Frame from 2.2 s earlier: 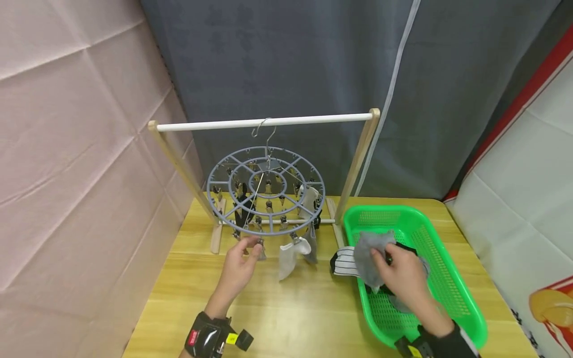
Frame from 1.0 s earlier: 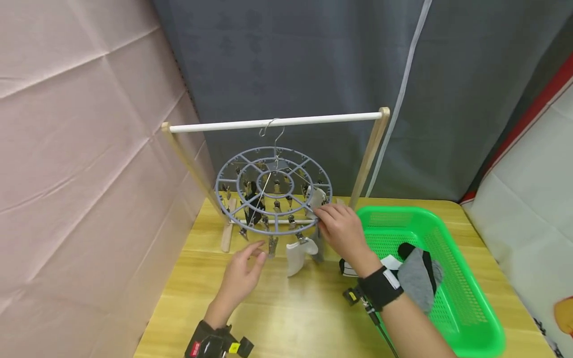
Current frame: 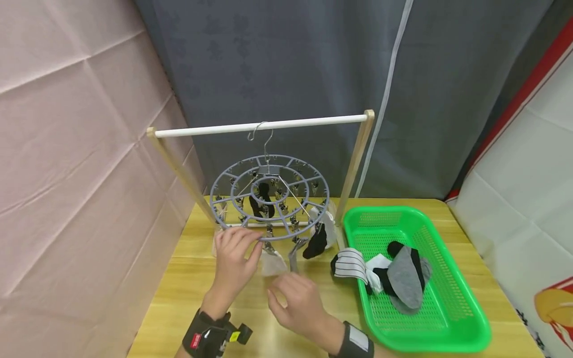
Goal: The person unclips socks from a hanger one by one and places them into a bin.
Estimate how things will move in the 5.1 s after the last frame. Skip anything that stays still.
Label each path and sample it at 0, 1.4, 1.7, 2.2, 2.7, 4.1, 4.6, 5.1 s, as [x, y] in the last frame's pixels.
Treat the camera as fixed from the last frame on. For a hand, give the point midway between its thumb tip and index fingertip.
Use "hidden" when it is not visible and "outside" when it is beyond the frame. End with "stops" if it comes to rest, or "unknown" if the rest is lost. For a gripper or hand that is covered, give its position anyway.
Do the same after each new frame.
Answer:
white sock: [272, 263] [264, 292] [264, 291] [266, 296] [267, 296] [380, 259] stops
left hand: [263, 240] [264, 243] [252, 257] [269, 254] [265, 256] [262, 254] [260, 253] [249, 252]

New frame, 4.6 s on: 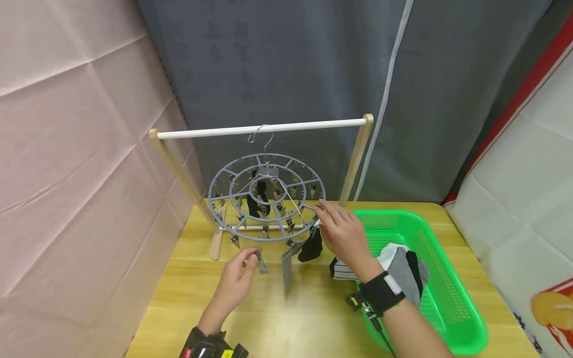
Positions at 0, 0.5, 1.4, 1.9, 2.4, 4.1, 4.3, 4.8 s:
gray sock: [287, 266] [287, 266] [287, 266] [264, 276] [264, 290] [401, 281] [408, 271] [408, 271]
right hand: [324, 218] [300, 229] [280, 241] [272, 289] [265, 284] [401, 241] [354, 240] [310, 222]

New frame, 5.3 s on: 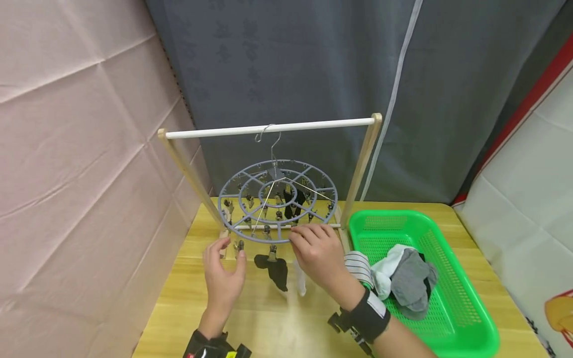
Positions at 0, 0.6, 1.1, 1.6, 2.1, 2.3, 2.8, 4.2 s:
black sock: [276, 271] [276, 271] [275, 289] [277, 296] [275, 296] [274, 297] [279, 303] [412, 271]
left hand: [239, 248] [268, 252] [274, 257] [277, 258] [276, 261] stops
right hand: [293, 236] [285, 239] [283, 271] [275, 294] [272, 296] [272, 297] [277, 308] [431, 265]

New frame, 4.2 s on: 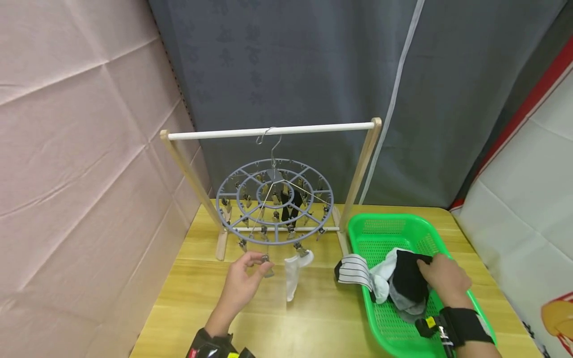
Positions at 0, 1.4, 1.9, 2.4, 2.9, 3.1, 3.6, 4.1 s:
black sock: [410, 274] [421, 280] stops
white sock: [295, 271] [295, 271] [295, 271] [295, 271] [295, 271] [279, 276] [274, 293] [275, 291]
left hand: [272, 264] [255, 254] [236, 256] [268, 254] [270, 256] [273, 258] [276, 262] [279, 260]
right hand: [429, 269] [304, 232] [295, 236] [295, 237] [296, 237] [297, 236] [300, 247] [278, 291]

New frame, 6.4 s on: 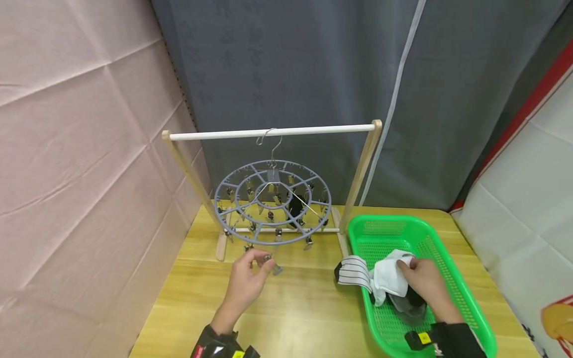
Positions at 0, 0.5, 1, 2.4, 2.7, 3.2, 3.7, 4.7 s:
white sock: [390, 276] [401, 268] stops
left hand: [275, 263] [278, 264] [276, 263] [272, 247] [270, 247] [270, 244] [279, 251] [271, 281]
right hand: [410, 272] [357, 227] [322, 222] [306, 230] [318, 222] [310, 234] [293, 242] [326, 221]

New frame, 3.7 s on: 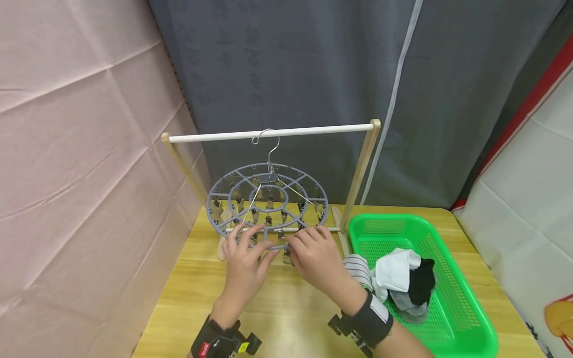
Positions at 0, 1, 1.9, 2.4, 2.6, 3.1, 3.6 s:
black sock: [291, 216] [291, 216] [291, 216] [298, 260] [303, 256] [303, 254] [308, 255]
left hand: [279, 251] [271, 281] [300, 226] [301, 227] [301, 227] [297, 235] [302, 233]
right hand: [292, 242] [325, 221] [318, 227] [314, 229] [315, 229] [321, 228] [312, 253]

